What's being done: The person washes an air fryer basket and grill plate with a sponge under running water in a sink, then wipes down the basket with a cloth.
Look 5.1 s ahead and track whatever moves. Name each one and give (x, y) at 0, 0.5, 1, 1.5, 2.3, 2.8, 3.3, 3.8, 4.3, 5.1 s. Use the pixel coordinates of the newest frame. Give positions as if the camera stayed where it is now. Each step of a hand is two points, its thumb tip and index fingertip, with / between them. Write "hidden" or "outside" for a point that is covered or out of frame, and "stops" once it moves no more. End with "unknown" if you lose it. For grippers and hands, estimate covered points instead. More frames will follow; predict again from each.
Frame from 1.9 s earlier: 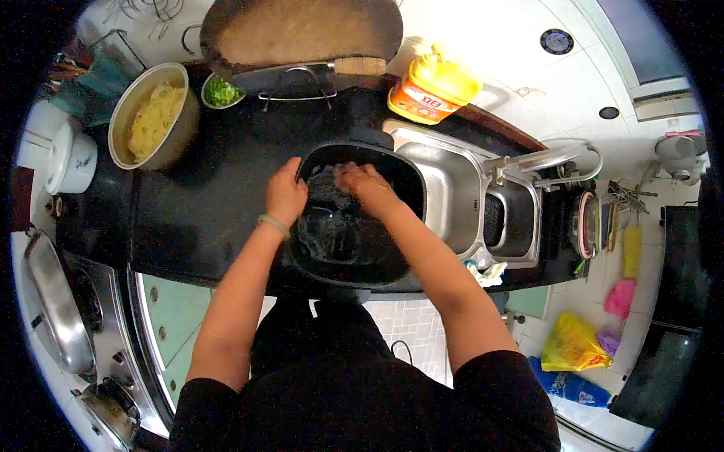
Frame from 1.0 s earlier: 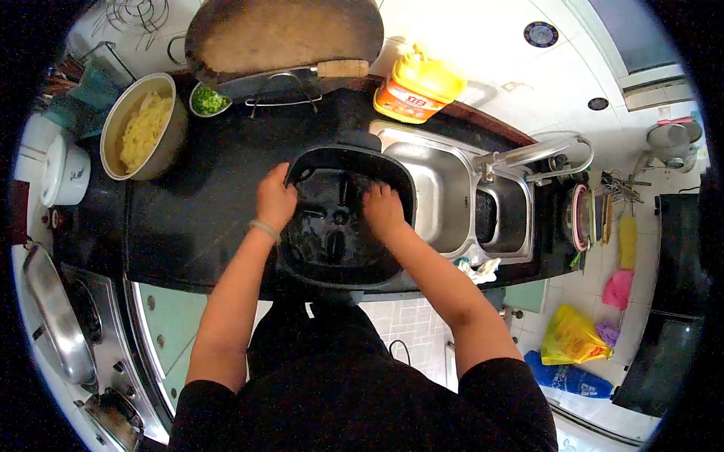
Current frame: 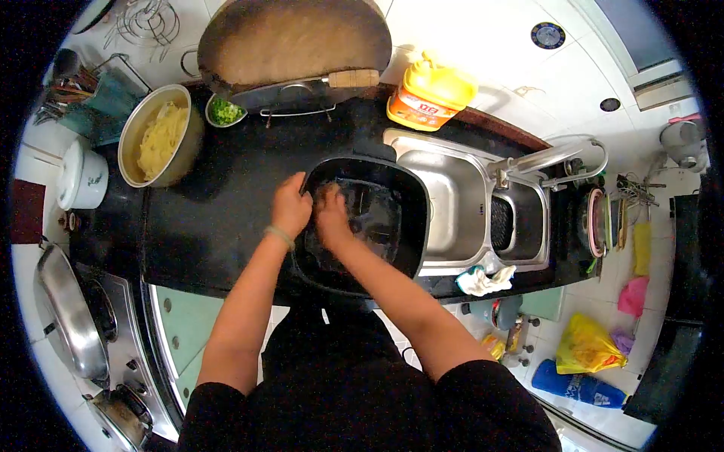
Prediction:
black air fryer basket: (361, 225) (363, 226) (367, 221) (368, 221) (358, 212) stops
yellow sponge: (325, 197) (382, 252) (346, 183) (379, 252) (490, 210) (501, 197) (480, 174) (493, 175) (464, 189) (459, 199)
right hand: (317, 212)/(320, 192) (381, 263)/(380, 257) (345, 192)/(338, 179) (382, 255)/(384, 251) (498, 196)/(494, 200) (501, 195)/(507, 182) (486, 160)/(486, 160) (499, 153)/(495, 155) (460, 192)/(460, 182) (469, 185)/(460, 185)

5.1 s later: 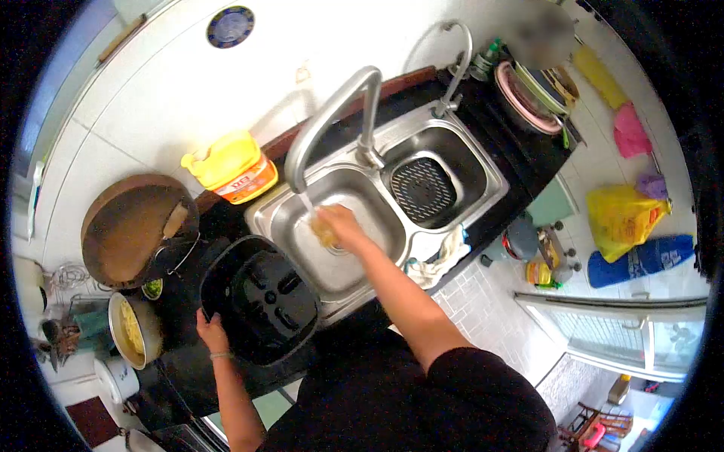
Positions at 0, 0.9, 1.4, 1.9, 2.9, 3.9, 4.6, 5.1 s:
black air fryer basket: (260, 299) (260, 301) (258, 303) (257, 302) (264, 299) (309, 248) (308, 262) (319, 271)
yellow sponge: (324, 229) (368, 205) (375, 154) (354, 179) (316, 228) (373, 227) (248, 269) (306, 194)
left hand: (215, 313)/(208, 302) (216, 315)/(207, 304) (212, 316)/(202, 306) (214, 316)/(209, 308) (218, 316)/(208, 310) (278, 276)/(283, 269) (282, 309)/(283, 294) (289, 308)/(280, 291)
right hand: (320, 211)/(318, 216) (361, 204)/(363, 199) (378, 154)/(377, 151) (331, 136)/(335, 125) (302, 215)/(307, 213) (373, 231)/(364, 204) (266, 284)/(242, 267) (318, 199)/(315, 184)

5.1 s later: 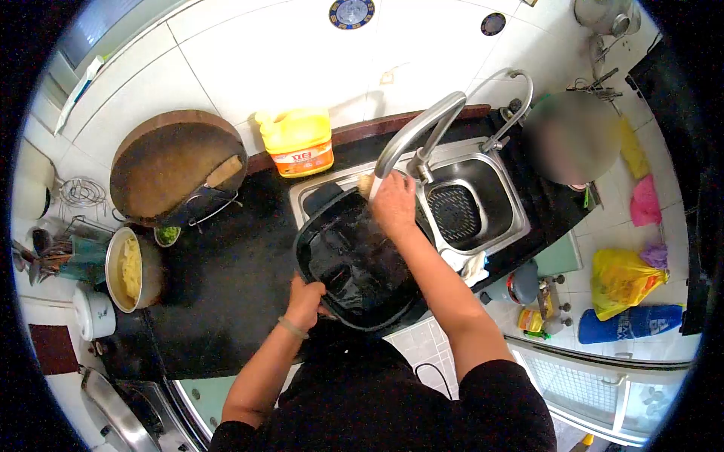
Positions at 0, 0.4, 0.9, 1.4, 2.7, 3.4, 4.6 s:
black air fryer basket: (362, 258) (376, 248) (361, 247) (363, 249) (358, 228) (361, 236) (341, 239)
yellow sponge: (368, 184) (364, 210) (349, 292) (369, 211) (341, 226) (384, 223) (375, 242)
left hand: (324, 286)/(316, 268) (337, 287)/(327, 261) (323, 286)/(316, 261) (324, 280)/(316, 252) (321, 269)/(312, 242) (322, 275)/(315, 250) (310, 278)/(297, 250)
right hand: (377, 192)/(378, 178) (361, 211)/(370, 200) (359, 294)/(343, 292) (375, 219)/(369, 213) (346, 225)/(344, 221) (378, 231)/(382, 225) (383, 246)/(382, 240)

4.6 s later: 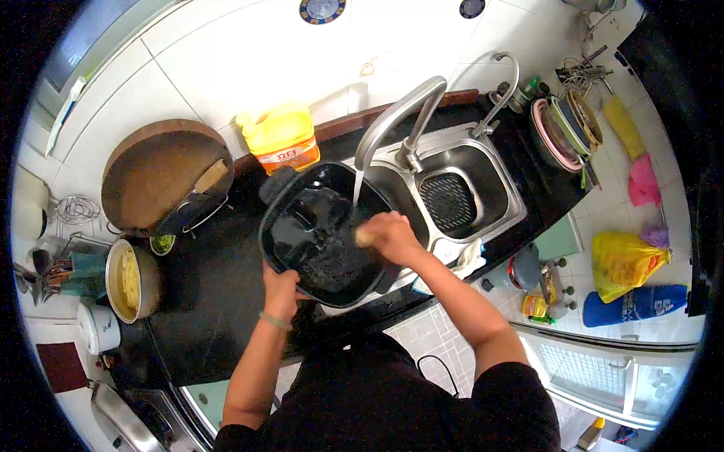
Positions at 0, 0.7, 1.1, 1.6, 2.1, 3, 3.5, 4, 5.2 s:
black air fryer basket: (329, 235) (299, 224) (312, 254) (301, 240) (343, 237) (332, 250) (312, 254) (313, 253) (304, 260)
yellow sponge: (364, 236) (335, 253) (355, 253) (383, 253) (392, 299) (405, 274) (364, 213) (317, 224) (310, 238)
left hand: (300, 276)/(286, 249) (287, 295)/(244, 265) (307, 310)/(253, 296) (288, 300)/(276, 285) (328, 289)/(327, 277) (278, 262)/(266, 261) (264, 276)/(246, 274) (263, 277)/(245, 275) (260, 285)/(242, 281)
right hand: (372, 239)/(371, 234) (336, 257)/(337, 227) (334, 259)/(332, 241) (383, 257)/(378, 228) (382, 279)/(382, 274) (393, 259)/(394, 258) (356, 208)/(364, 186) (315, 232)/(312, 220) (312, 243)/(302, 231)

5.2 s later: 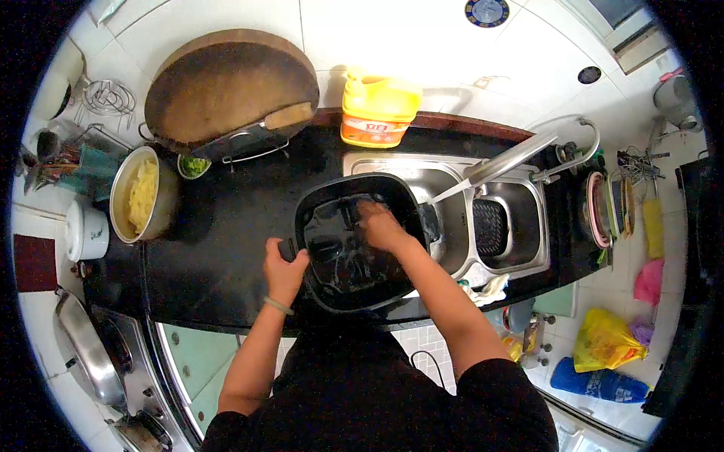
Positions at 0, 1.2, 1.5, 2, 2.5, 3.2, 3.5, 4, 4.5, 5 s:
black air fryer basket: (361, 241) (370, 238) (373, 235) (375, 238) (383, 243) (388, 238) (382, 237) (388, 238) (384, 236) (383, 233)
yellow sponge: (365, 218) (386, 231) (351, 216) (396, 253) (393, 243) (414, 216) (394, 224) (335, 209) (436, 193) (441, 201)
left hand: (303, 251)/(284, 241) (314, 248)/(292, 238) (319, 245)/(298, 236) (320, 242)/(299, 231) (328, 236)/(307, 222) (336, 235)/(316, 220) (330, 234)/(311, 222) (327, 230)/(314, 223) (329, 232)/(309, 224) (327, 236)/(309, 233)
right hand: (365, 224)/(360, 208) (382, 225)/(388, 213) (330, 213)/(336, 205) (395, 268)/(395, 263) (393, 255)/(393, 236) (412, 225)/(410, 219) (393, 231)/(393, 222) (340, 235)/(333, 214) (438, 192)/(443, 184) (449, 166)/(449, 171)

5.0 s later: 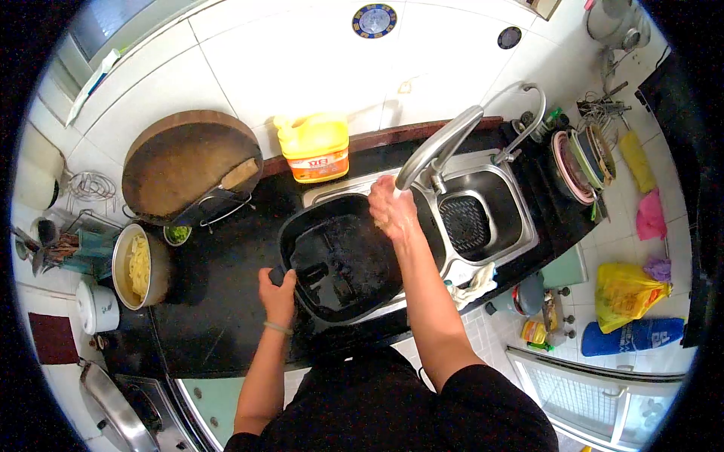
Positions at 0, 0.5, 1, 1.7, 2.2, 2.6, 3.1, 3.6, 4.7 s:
black air fryer basket: (343, 257) (341, 257) (344, 259) (387, 242) (367, 248) (364, 267) (349, 281) (330, 279) (385, 259)
yellow sponge: (380, 212) (386, 214) (406, 293) hidden hidden (422, 319) (398, 327) (386, 327) hidden
left hand: (292, 270)/(277, 271) (287, 274)/(272, 273) (290, 273)/(273, 271) (316, 249)/(317, 251) (295, 258)/(294, 259) (274, 263)/(277, 251) (312, 264)/(298, 231) (289, 275)/(274, 241) (311, 275)/(313, 270)
right hand: (377, 179)/(380, 183) (378, 182)/(372, 182) (390, 274)/(393, 269) (451, 259)/(453, 243) (430, 265)/(434, 244) (421, 298)/(416, 281) (387, 308)/(377, 304) (374, 311)/(364, 305) (442, 278)/(445, 259)

